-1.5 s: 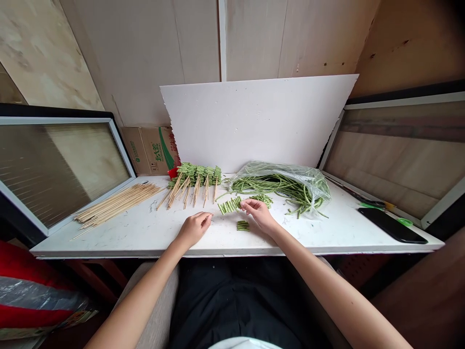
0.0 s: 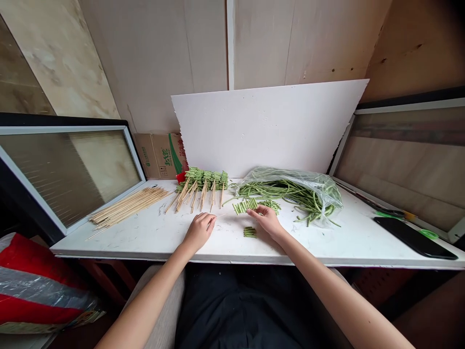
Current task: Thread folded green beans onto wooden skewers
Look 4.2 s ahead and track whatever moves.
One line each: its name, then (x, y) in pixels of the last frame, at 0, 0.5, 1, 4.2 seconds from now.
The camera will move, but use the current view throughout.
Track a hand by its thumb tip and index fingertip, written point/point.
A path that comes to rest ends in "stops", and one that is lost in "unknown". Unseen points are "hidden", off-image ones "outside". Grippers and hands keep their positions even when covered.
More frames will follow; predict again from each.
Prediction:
wooden skewer loaded with green beans: (239, 208) (237, 199) (165, 178) hidden
short green bean piece: (255, 204) (254, 192) (170, 162) hidden
left hand: (214, 220)/(217, 220) (208, 217)/(212, 217) (161, 200)/(163, 199) unknown
right hand: (248, 210)/(253, 215) (251, 208)/(251, 206) (245, 214)/(245, 211) (243, 216)/(243, 215)

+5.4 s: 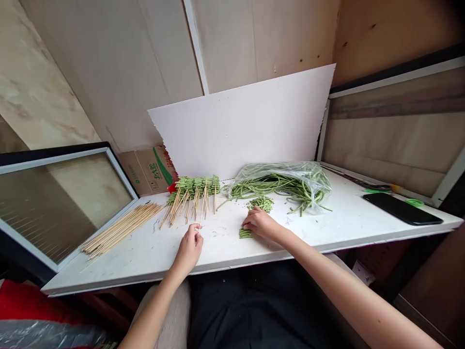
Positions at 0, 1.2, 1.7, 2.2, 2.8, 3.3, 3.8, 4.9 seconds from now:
thin wooden skewer: (215, 210) hidden hidden (219, 226) stops
left hand: (200, 235)/(202, 230) (195, 237)/(189, 248) (193, 237)/(187, 247) (197, 240)/(190, 250) (200, 241)/(194, 252) (200, 241)/(195, 253) (200, 241)/(194, 252) (199, 239)/(203, 239)
right hand: (244, 225)/(243, 228) (238, 225)/(234, 225) (230, 237)/(225, 236) (246, 211)/(246, 211) (245, 214)/(244, 212) (245, 213)/(243, 212) (244, 215)/(242, 214) (249, 209)/(246, 209)

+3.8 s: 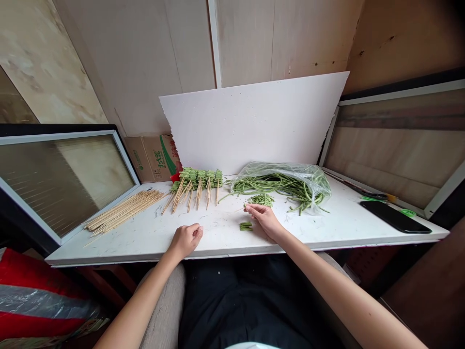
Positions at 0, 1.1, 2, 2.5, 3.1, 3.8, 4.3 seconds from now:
short green bean piece: (246, 208) (249, 204) (247, 203) (250, 200) (247, 202) (248, 200) (245, 203)
left hand: (202, 228)/(195, 238) (201, 226)/(205, 227) (196, 228)/(203, 229) (197, 227)/(204, 228) (191, 232)/(200, 232) (200, 225)/(204, 227) (193, 231)/(203, 231)
right hand: (247, 208)/(244, 207) (252, 203)/(248, 203) (249, 203)/(247, 204) (253, 199)/(250, 200) (248, 204)/(246, 202) (248, 200)/(248, 200) (246, 205)/(244, 203)

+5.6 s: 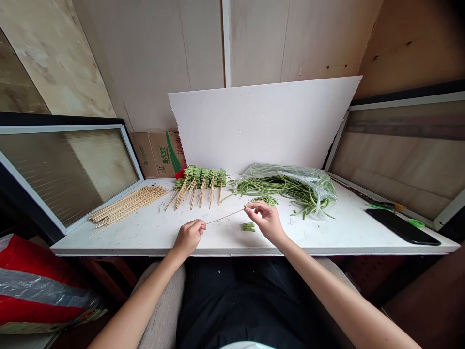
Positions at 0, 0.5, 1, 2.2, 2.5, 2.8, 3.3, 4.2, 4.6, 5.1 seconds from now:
thin wooden skewer: (224, 217) (221, 222) (221, 225) (229, 223) (229, 223) (229, 227) (232, 224) (218, 208) (218, 209) (223, 212)
short green bean piece: (246, 208) (239, 216) (232, 222) (242, 215) (241, 216) (242, 216) (244, 215) (222, 206) (222, 206) (226, 212)
short green bean piece: hidden hidden hidden hidden hidden hidden hidden hidden (247, 222) (255, 208)
left hand: (195, 231)/(204, 231) (198, 231)/(207, 233) (202, 230)/(210, 233) (223, 229)/(223, 231) (219, 228)/(220, 236) (219, 235)/(219, 241) (226, 232)/(225, 237) (204, 219)/(206, 224) stops
right hand: (246, 210)/(245, 210) (239, 219)/(238, 219) (233, 224)/(232, 223) (241, 215)/(241, 217) (241, 216)/(241, 217) (241, 216)/(242, 217) (243, 215)/(244, 218) (247, 222)/(246, 224) (247, 219)/(248, 221) (258, 205)/(255, 208)

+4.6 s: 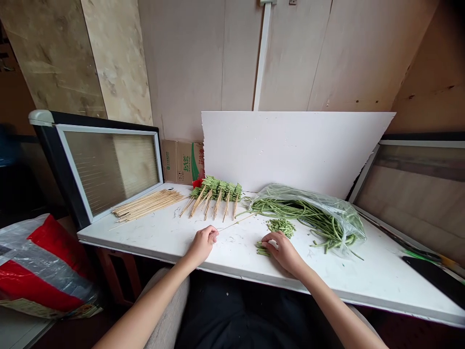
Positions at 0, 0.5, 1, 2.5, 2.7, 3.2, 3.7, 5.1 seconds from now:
thin wooden skewer: (233, 225) (238, 229) (237, 227) (241, 234) (241, 236) (241, 235) (239, 236) (241, 229)
short green bean piece: (238, 222) (240, 229) (241, 227) (244, 233) (244, 235) (244, 234) (243, 235) (244, 228)
short green bean piece: (262, 244) (271, 231) (269, 231) (270, 231) (270, 233) (270, 231) (268, 232) (247, 227)
left hand: (216, 233)/(218, 237) (216, 235)/(217, 240) (215, 236)/(218, 240) (216, 239)/(220, 242) (214, 240)/(219, 243) (211, 241)/(220, 242) (209, 243)/(219, 242) (219, 238)/(222, 240)
right hand: (263, 241)/(263, 243) (276, 228)/(271, 231) (274, 230)/(269, 229) (272, 229)/(267, 231) (272, 230)/(268, 234) (273, 230)/(269, 231) (268, 231)/(266, 235) (265, 248)/(264, 250)

